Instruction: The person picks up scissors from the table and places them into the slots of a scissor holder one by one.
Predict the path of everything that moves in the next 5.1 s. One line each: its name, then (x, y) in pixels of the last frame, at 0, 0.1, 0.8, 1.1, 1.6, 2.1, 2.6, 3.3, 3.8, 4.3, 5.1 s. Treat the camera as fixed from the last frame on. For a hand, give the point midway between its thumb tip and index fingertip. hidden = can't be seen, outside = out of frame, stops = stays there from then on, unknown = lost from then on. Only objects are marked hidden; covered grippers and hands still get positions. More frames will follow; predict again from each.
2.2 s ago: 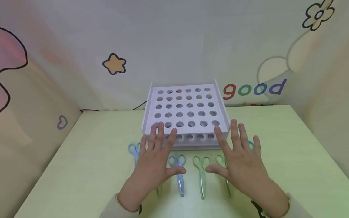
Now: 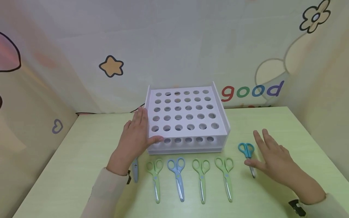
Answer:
small teal-handled scissors: (249, 156) (249, 156) (249, 156) (249, 156) (246, 157) (248, 158) (248, 159) (259, 148) (270, 141) (270, 135) (274, 132)
right hand: (246, 143) (246, 143) (245, 142) (245, 143) (245, 146) (248, 149) (248, 151) (258, 137) (266, 127) (263, 122) (258, 120)

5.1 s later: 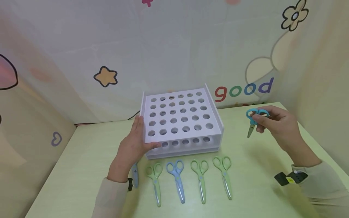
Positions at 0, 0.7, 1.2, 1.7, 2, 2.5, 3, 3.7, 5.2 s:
small teal-handled scissors: (254, 121) (247, 115) (233, 113) (221, 114) (219, 113) (214, 118) (211, 120) (210, 121) (210, 123)
right hand: (250, 116) (242, 113) (232, 109) (220, 109) (218, 108) (212, 114) (211, 119) (207, 120) (226, 147)

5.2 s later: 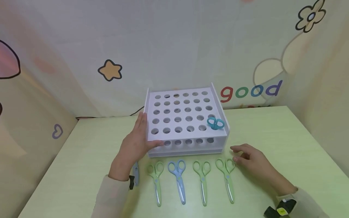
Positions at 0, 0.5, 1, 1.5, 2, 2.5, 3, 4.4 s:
light green scissors: (228, 177) (228, 177) (229, 179) (240, 173) (241, 159) (250, 139) (233, 128) (201, 113)
right hand: (229, 149) (226, 158) (229, 165) (242, 159) (244, 143) (252, 126) (237, 117) (202, 110)

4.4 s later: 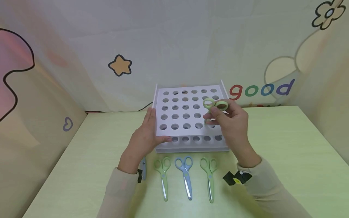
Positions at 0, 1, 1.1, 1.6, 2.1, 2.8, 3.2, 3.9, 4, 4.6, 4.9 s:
light green scissors: (212, 111) (204, 116) (202, 117) (199, 121) stops
right hand: (211, 107) (204, 114) (203, 116) (199, 121) (198, 122) (200, 119) (201, 119) (217, 115) (218, 121) (214, 149) (212, 155)

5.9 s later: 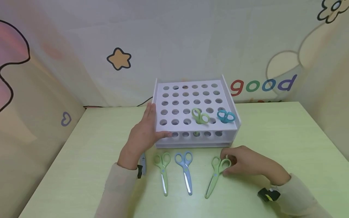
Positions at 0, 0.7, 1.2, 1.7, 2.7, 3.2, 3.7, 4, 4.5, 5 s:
light green scissors: (216, 173) (220, 155) (224, 144) (224, 147) (208, 127) (194, 113) (181, 110) (178, 114) (175, 117) (174, 120)
right hand: (221, 164) (222, 142) (226, 134) (225, 133) (210, 121) (200, 107) (184, 105) (180, 108) (177, 114) (174, 119)

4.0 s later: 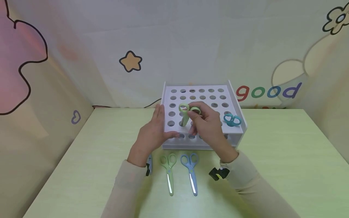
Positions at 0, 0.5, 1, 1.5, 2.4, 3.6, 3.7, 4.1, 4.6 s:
light green scissors: (187, 115) (183, 118) (182, 122) stops
right hand: (188, 110) (185, 116) (182, 120) (181, 120) (193, 118) (195, 150) (195, 151) (193, 154) (193, 158)

